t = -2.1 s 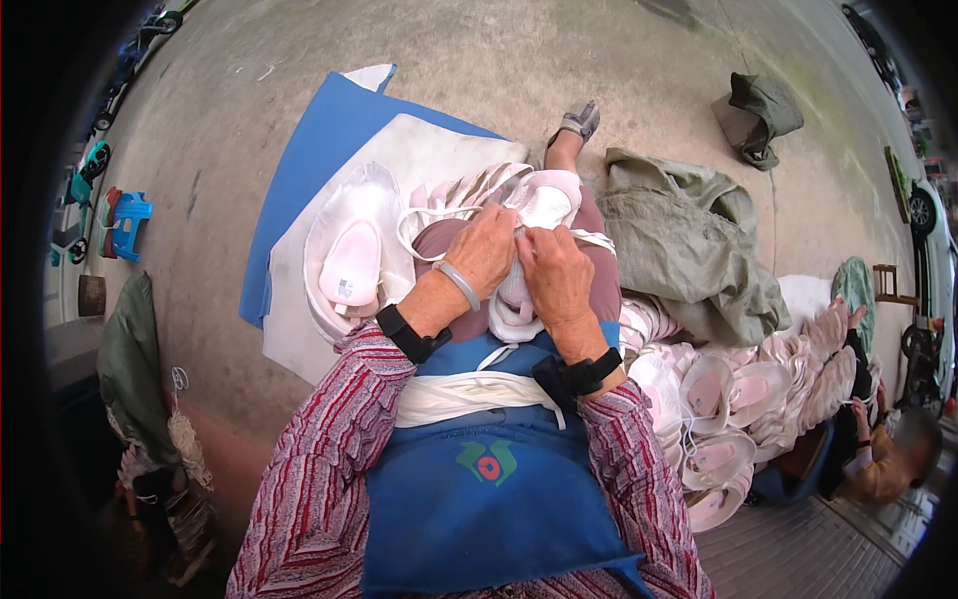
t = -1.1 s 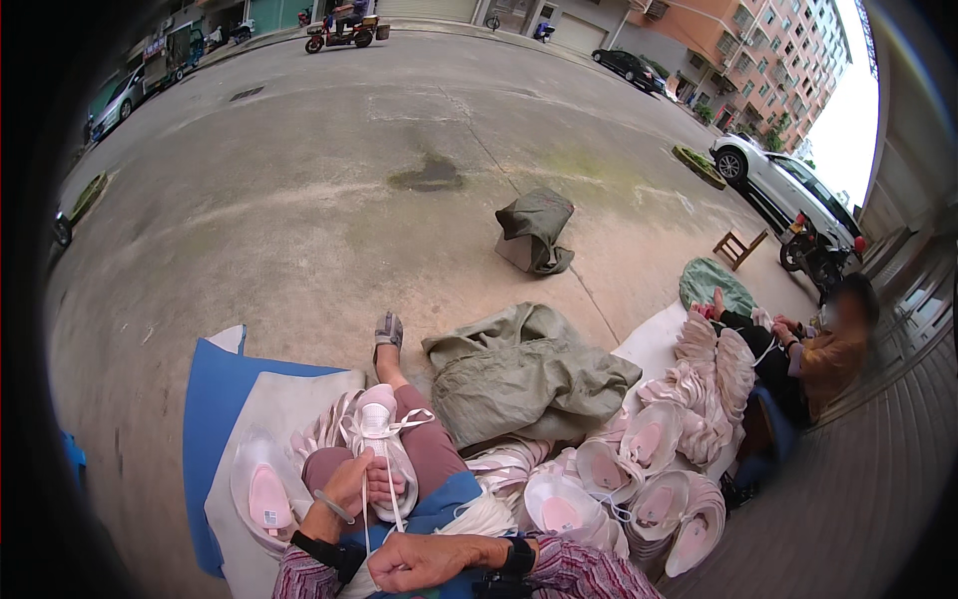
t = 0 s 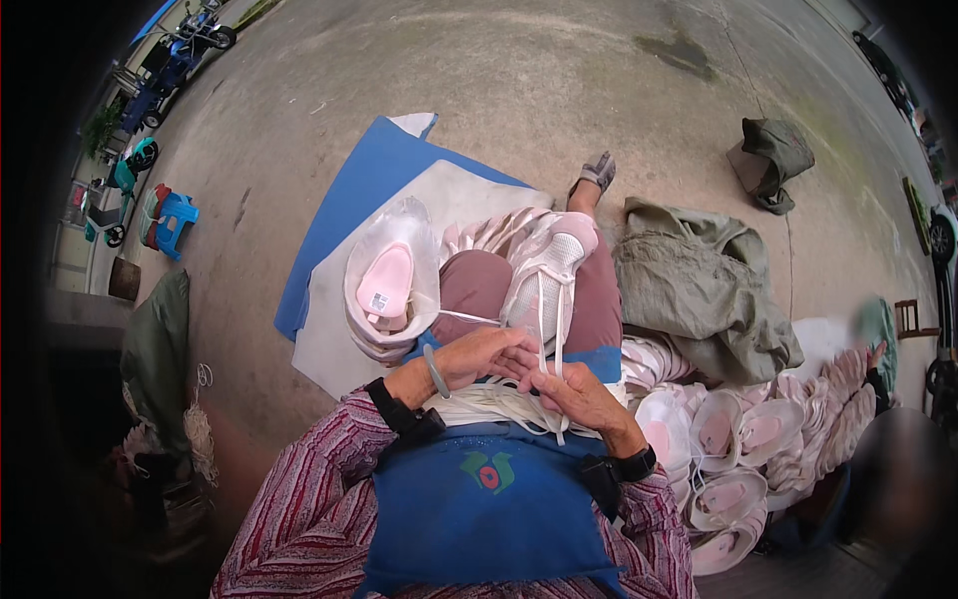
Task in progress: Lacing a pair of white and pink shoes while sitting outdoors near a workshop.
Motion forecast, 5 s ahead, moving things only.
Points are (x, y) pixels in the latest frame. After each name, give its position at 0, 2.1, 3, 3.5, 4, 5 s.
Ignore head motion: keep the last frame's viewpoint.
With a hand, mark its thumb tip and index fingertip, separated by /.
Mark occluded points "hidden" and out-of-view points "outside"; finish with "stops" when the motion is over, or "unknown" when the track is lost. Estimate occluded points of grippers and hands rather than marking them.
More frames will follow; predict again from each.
white and pink shoe upper: (548, 285) (546, 287) (569, 304) (567, 304) (549, 306) (548, 279)
white flat shoelace: (549, 322) (492, 266) (501, 259) (493, 275) (462, 274) (533, 352)
left hand: (522, 331)/(540, 354) (418, 214)/(434, 238) (382, 221)/(428, 273) (367, 243)/(403, 342) (317, 226)/(348, 358) (515, 326)/(523, 341)
right hand: (538, 375)/(528, 394) (625, 330)/(606, 327) (551, 358)/(545, 349) (556, 345)/(549, 337) (541, 324)/(547, 301) (526, 376)/(530, 367)

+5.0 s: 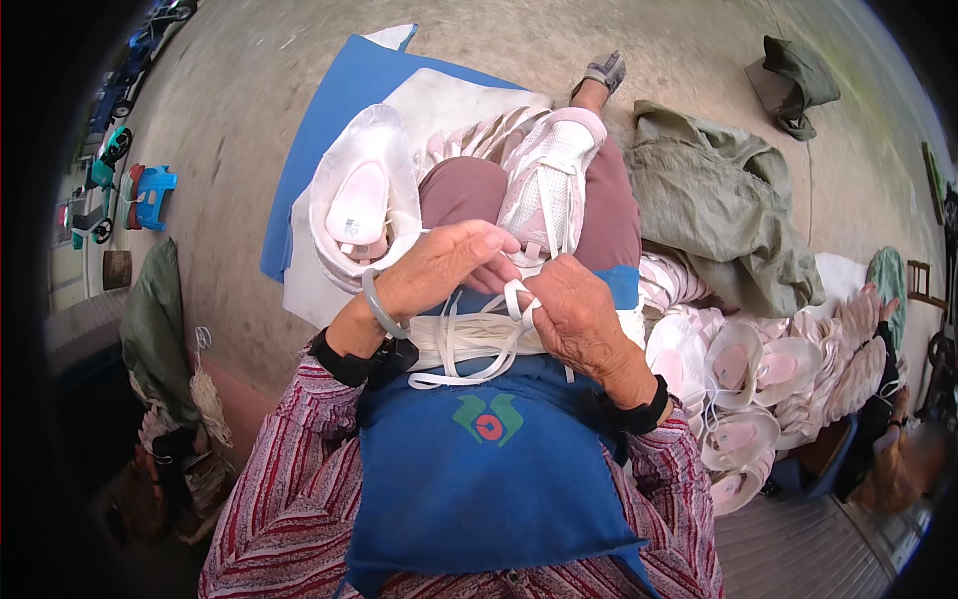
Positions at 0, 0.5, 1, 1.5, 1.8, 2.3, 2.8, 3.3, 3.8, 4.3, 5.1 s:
white and pink shoe upper: (548, 187) (549, 193) (547, 176) (543, 178) (542, 177) (542, 185) (525, 179) (538, 190) (529, 188) (544, 187) (541, 185)
white flat shoelace: (531, 277) (534, 208) (550, 209) (560, 203) (560, 205) (546, 196) (493, 167) (501, 175) (498, 176) (489, 267) (551, 253)
left hand: (507, 247)/(520, 263) (534, 200)/(548, 214) (560, 246)/(556, 248) (550, 230)/(563, 246) (526, 223)/(542, 223) (482, 205)/(474, 239) (276, 175)/(275, 202) (170, 243)/(178, 225) (381, 166)/(405, 150) (535, 199)/(532, 228) (451, 260)/(473, 284)
right hand: (524, 305)/(529, 295) (498, 353)/(470, 324) (569, 219)/(563, 216) (567, 217)/(565, 231) (569, 215)/(558, 223) (603, 218)/(590, 231) (626, 226)/(614, 240) (629, 220)/(620, 235) (556, 256)/(537, 262) (484, 310)/(473, 307) (629, 231)/(616, 223)

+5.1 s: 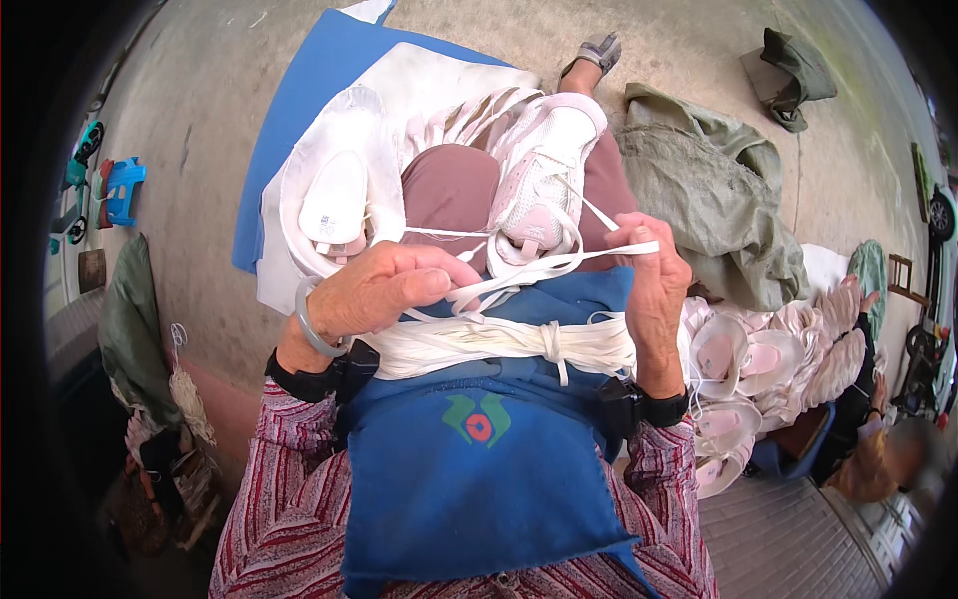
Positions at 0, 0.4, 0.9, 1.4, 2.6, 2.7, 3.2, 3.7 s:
white flat shoelace: (551, 258) (535, 168) (536, 167) (540, 162) stops
left hand: (444, 271)/(466, 292) (156, 206)/(168, 188) (167, 162)/(175, 140) (493, 138)/(501, 122) (488, 170)/(484, 166) (491, 168)/(488, 163) (502, 157)/(495, 156) (517, 149)/(505, 150)
right hand: (631, 233)/(616, 223) (818, 287)/(808, 286) (792, 270)/(769, 256) (599, 207)/(597, 190) (592, 224)/(596, 218) (591, 224)/(597, 219) (600, 217)/(603, 212) (597, 185)/(597, 182)

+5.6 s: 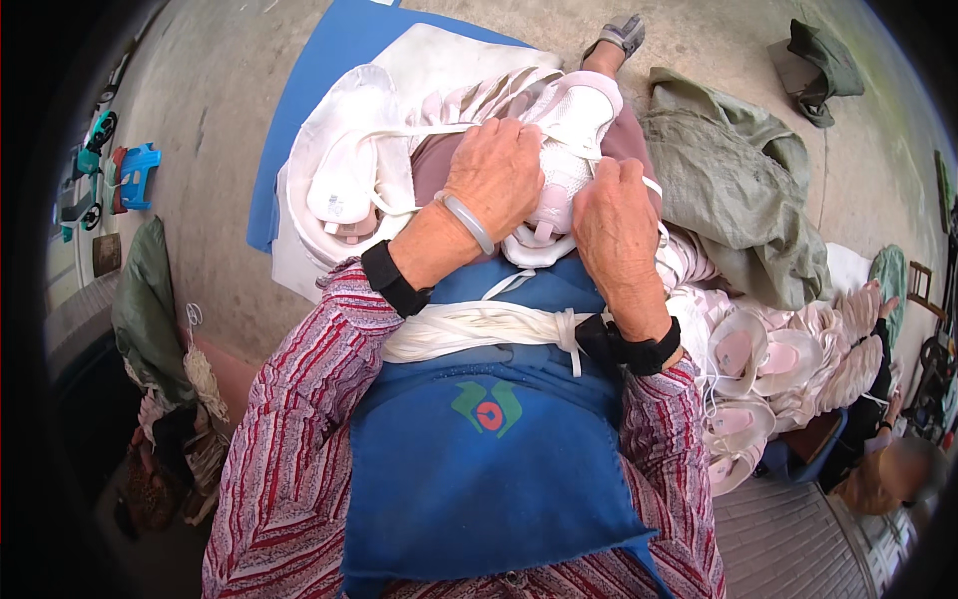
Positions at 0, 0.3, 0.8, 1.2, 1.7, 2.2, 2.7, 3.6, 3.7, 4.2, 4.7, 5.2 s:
white flat shoelace: (566, 147) (563, 145) (554, 137) (556, 136) (549, 141) (544, 139) (544, 137) (540, 156) (542, 166) (596, 302) (561, 202) (560, 198)
left hand: (524, 164)/(533, 135) (521, 159)/(533, 136) (525, 154)/(531, 128) (522, 151)/(528, 131) (528, 155)/(534, 125) (521, 146)/(525, 128) (525, 160)/(522, 133) (547, 246)/(541, 249) (536, 274)/(530, 271) (611, 563)/(596, 538) (528, 179)/(520, 179) (546, 135)/(542, 131)
right hand: (582, 200)/(596, 177) (600, 192)/(598, 160) (589, 174)/(588, 163) (585, 177)/(587, 169) (564, 180)/(566, 176) (546, 162)/(555, 149) (551, 154)/(560, 161) (582, 234)/(591, 216) (573, 225)/(583, 209) (584, 186)/(558, 201) (569, 267)/(562, 259) (552, 259)/(546, 246)

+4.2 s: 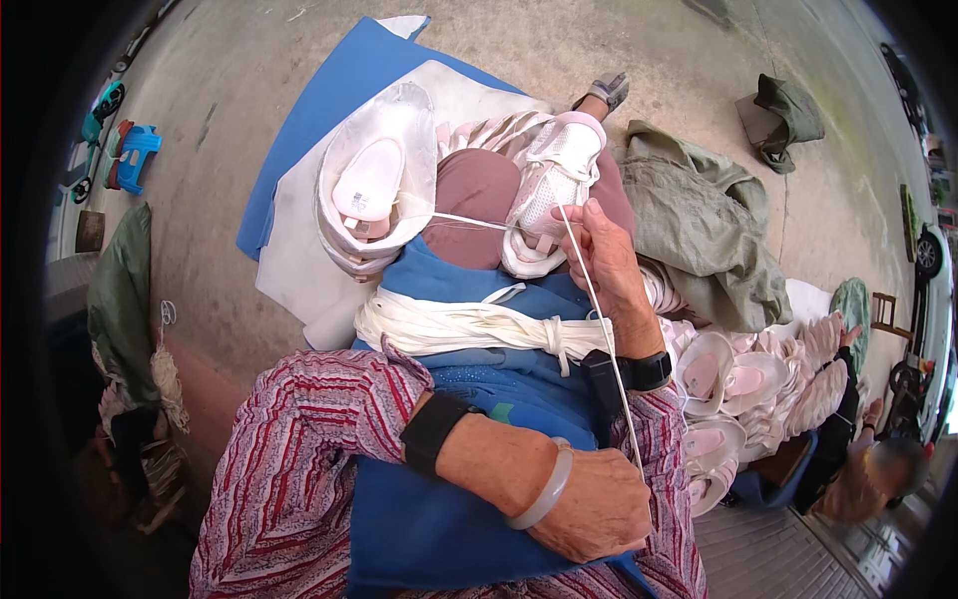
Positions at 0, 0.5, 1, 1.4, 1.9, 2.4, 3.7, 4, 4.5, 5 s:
white flat shoelace: (591, 292) (557, 219) (555, 218) (581, 224) (541, 264) (539, 222) (533, 219) (527, 217) (519, 236) (521, 238)
left hand: (619, 540)/(600, 518) (533, 197)/(524, 198) (547, 166)/(543, 162) (535, 166)/(526, 173) (563, 193)/(568, 231) (533, 251)/(521, 252) (554, 162)/(523, 163) (537, 179)/(513, 179) (503, 252)/(499, 227) (486, 255)/(479, 247)
right hand: (578, 206)/(554, 219) (561, 276)/(553, 271) (547, 267)/(541, 259) (600, 267)/(583, 263) (504, 418)/(515, 402) (575, 241)/(583, 229) (584, 207)/(588, 176) (581, 214)/(592, 196) (568, 283)/(573, 276) (622, 284)/(595, 280)

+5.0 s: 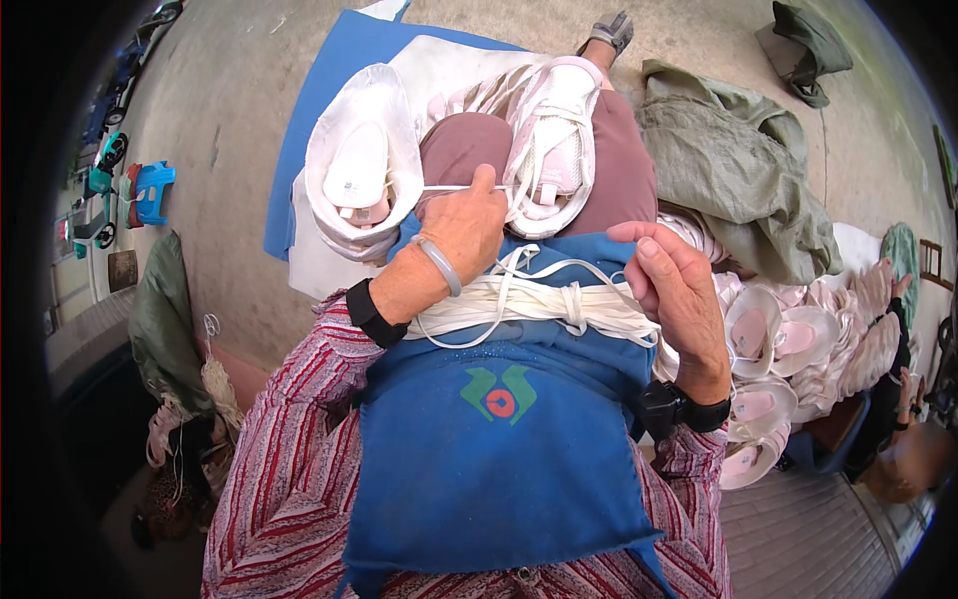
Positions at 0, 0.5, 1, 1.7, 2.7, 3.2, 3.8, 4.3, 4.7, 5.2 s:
white and pink shoe upper: (554, 147) (552, 146) (552, 143) (543, 143) (558, 145) (600, 213) (616, 227) (549, 226) (524, 258) (525, 287)
white flat shoelace: (521, 202) (461, 126) (450, 105) (449, 123) (790, 184) (879, 268) (896, 418) (517, 504) hidden hidden
left hand: (492, 225)/(484, 217) (383, 126)/(412, 156) (318, 111)/(373, 122) (314, 144)/(393, 170) (630, 140)/(630, 132) (749, 175)/(717, 192) unknown
right hand: (635, 242)/(607, 239) (594, 234)/(560, 234) (554, 226)/(534, 223) (520, 146)/(513, 114) unknown

